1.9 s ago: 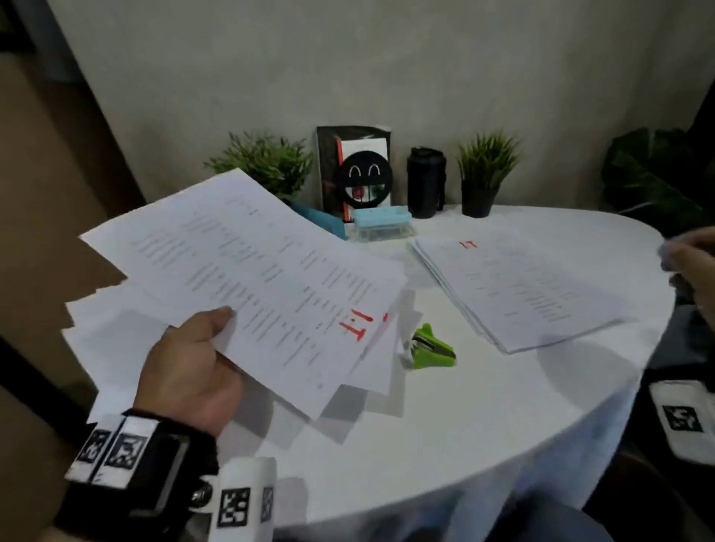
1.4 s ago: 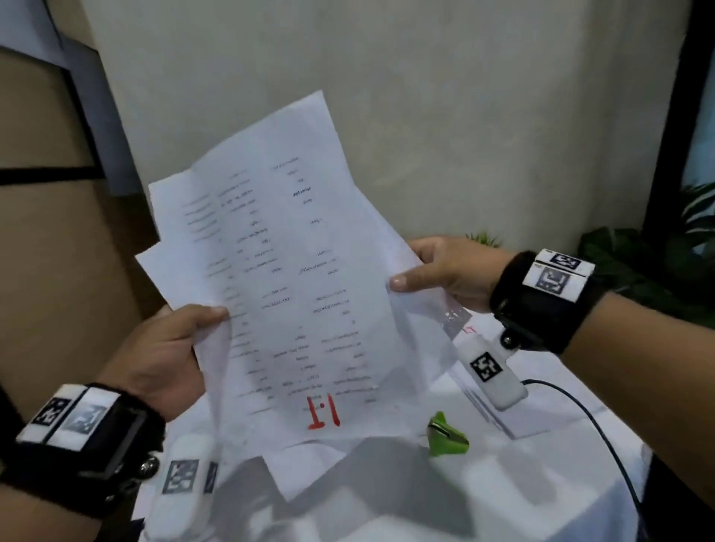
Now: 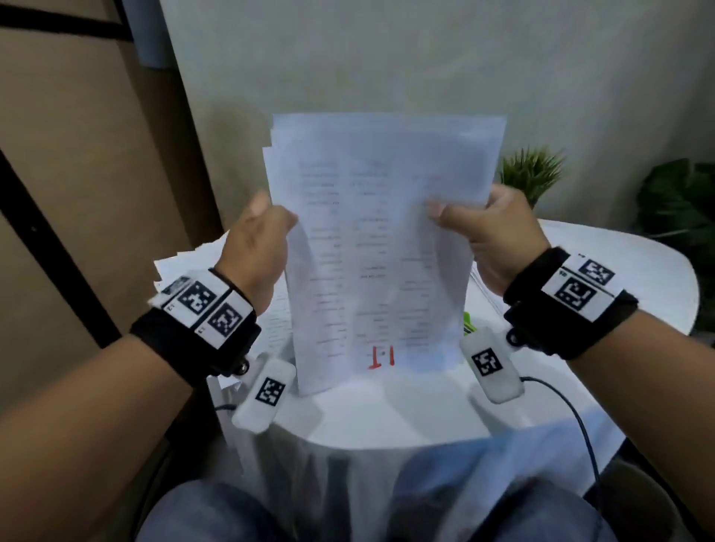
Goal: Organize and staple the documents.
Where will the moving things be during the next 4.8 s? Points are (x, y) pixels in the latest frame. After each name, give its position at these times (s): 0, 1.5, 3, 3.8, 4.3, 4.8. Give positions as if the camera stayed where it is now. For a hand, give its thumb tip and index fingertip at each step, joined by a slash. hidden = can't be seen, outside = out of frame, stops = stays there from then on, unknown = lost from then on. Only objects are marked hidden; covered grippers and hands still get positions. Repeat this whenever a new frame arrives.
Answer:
paper set marked I.T: (378, 246) (353, 167) (295, 220) (324, 196) (310, 213) (275, 216)
black stapler: hidden hidden (416, 254) (478, 56) (433, 121) (407, 263)
left hand: (288, 215)/(296, 211) (249, 160)/(197, 103) (258, 152)/(265, 159) (282, 131)/(293, 139) (267, 151)/(274, 151) (225, 175)/(224, 171)
right hand: (428, 218)/(429, 193) (457, 188)/(452, 194) (402, 268)/(424, 261) (496, 14)/(461, 60) (426, 93)/(422, 116) (394, 247)/(410, 248)

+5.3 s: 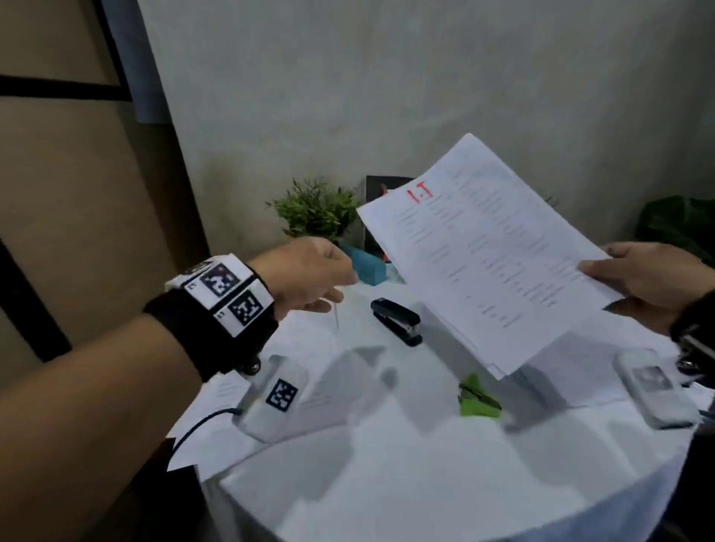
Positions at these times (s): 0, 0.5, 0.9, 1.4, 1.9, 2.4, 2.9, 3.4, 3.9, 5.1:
paper set marked I.T: (489, 251) (478, 348) stops
paper set marked H.R: (307, 374) (307, 374) (283, 403) (316, 289) (379, 235) (356, 243) (310, 332) (297, 330) (290, 333) (287, 361)
green staple remover: (478, 399) (478, 399) (466, 389) (473, 318) (472, 289) (471, 298) (394, 329) (342, 344) (340, 348) (432, 400)
left hand: (355, 271)/(353, 273) (329, 424)/(325, 394) (306, 320)/(298, 332) (295, 210)/(309, 204) (312, 192)/(307, 209) (328, 294)/(334, 281) (322, 348)/(321, 340) (321, 356)/(321, 345) (323, 357)/(322, 345) (320, 357)/(313, 350)
right hand: (576, 266)/(570, 268) (575, 313)/(604, 292) (455, 414)/(457, 397) (425, 310)/(420, 275) (433, 243)/(439, 251) (433, 248)/(430, 261) (385, 355)/(386, 314) (337, 363)/(339, 339) (330, 366)/(338, 347) (422, 410)/(423, 384)

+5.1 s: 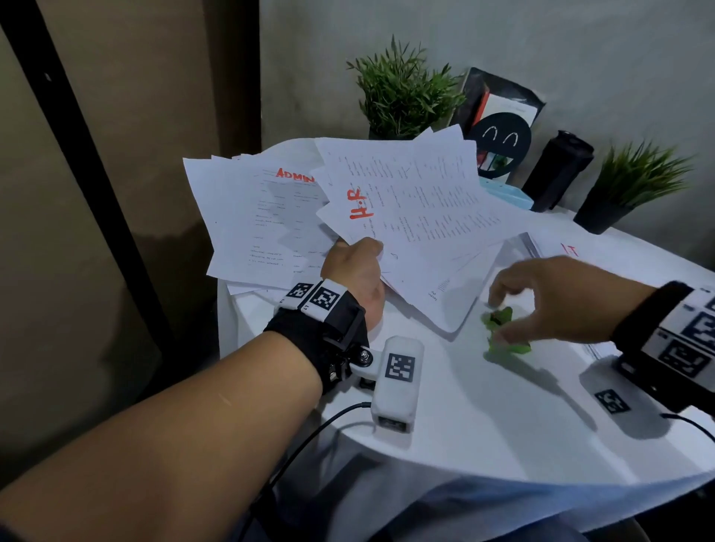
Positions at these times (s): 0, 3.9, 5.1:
paper set marked H.R: (419, 218) (432, 185) (390, 198)
green staple remover: (505, 331) (540, 334) (515, 330)
left hand: (387, 251)/(377, 242) (396, 232)/(407, 205) (365, 218)/(377, 225)
right hand: (489, 338)/(495, 313) outside/(712, 289) (489, 363)/(477, 309)

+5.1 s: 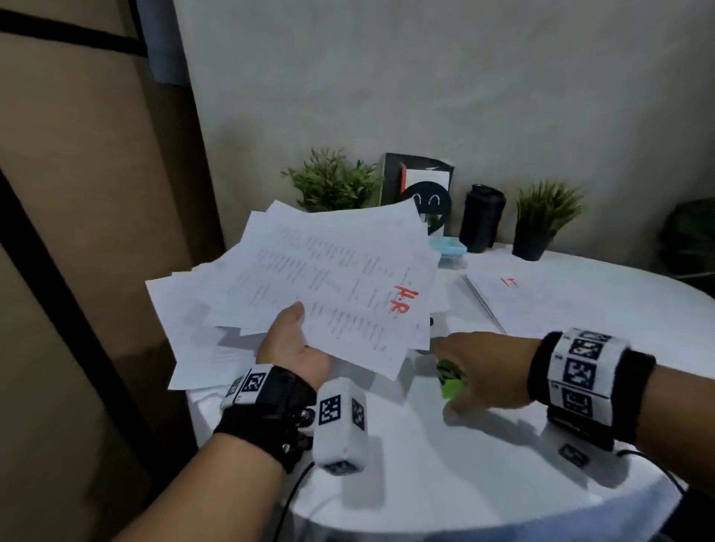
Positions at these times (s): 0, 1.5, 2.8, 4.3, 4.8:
paper set marked H.R: (330, 279) (314, 303) (315, 307) hidden hidden
green staple remover: (450, 378) (334, 318) (477, 386) stops
left hand: (310, 302)/(325, 304) (324, 320)/(327, 319) (334, 334)/(329, 338) unknown
right hand: (441, 413)/(426, 362) (328, 326)/(329, 312) (330, 315)/(337, 318) outside outside

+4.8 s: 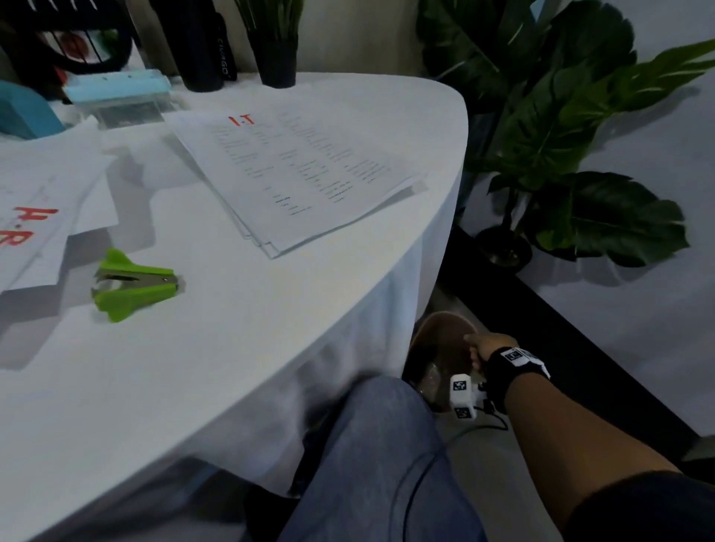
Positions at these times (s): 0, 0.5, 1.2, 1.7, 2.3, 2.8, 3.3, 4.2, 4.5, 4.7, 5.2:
black stapler: hidden hidden hidden hidden hidden hidden hidden outside outside outside (24, 180)
right hand: (466, 338)/(470, 353) (390, 67)/(396, 95) outside outside unknown

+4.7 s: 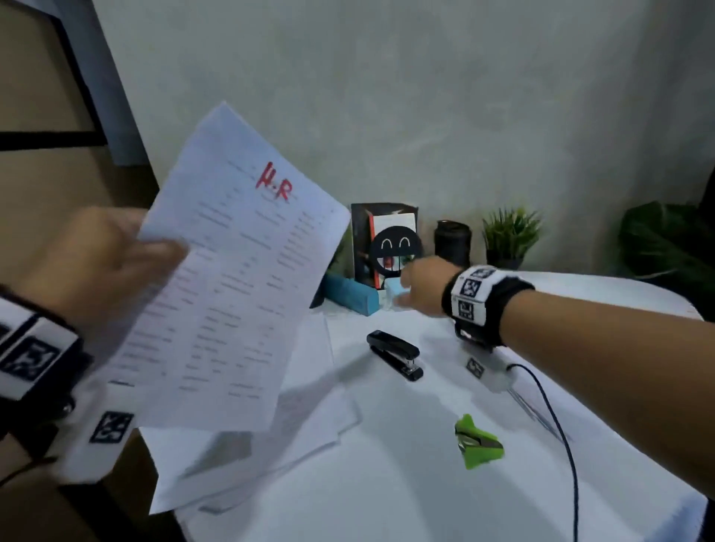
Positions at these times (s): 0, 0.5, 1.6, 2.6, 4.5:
paper set marked H.R: (223, 285) (279, 323) (312, 346) (281, 351) (527, 403)
black stapler: (394, 354) (419, 360) (462, 176) (432, 294) (397, 373)
left hand: (199, 229)/(186, 258) (238, 283)/(239, 282) (259, 305)/(268, 317) (226, 317)/(236, 316) (314, 445)/(297, 429)
right hand: (394, 296)/(415, 293) (415, 369)/(423, 355) (464, 129)/(450, 189) (411, 284)/(417, 283) (484, 421)/(457, 373)

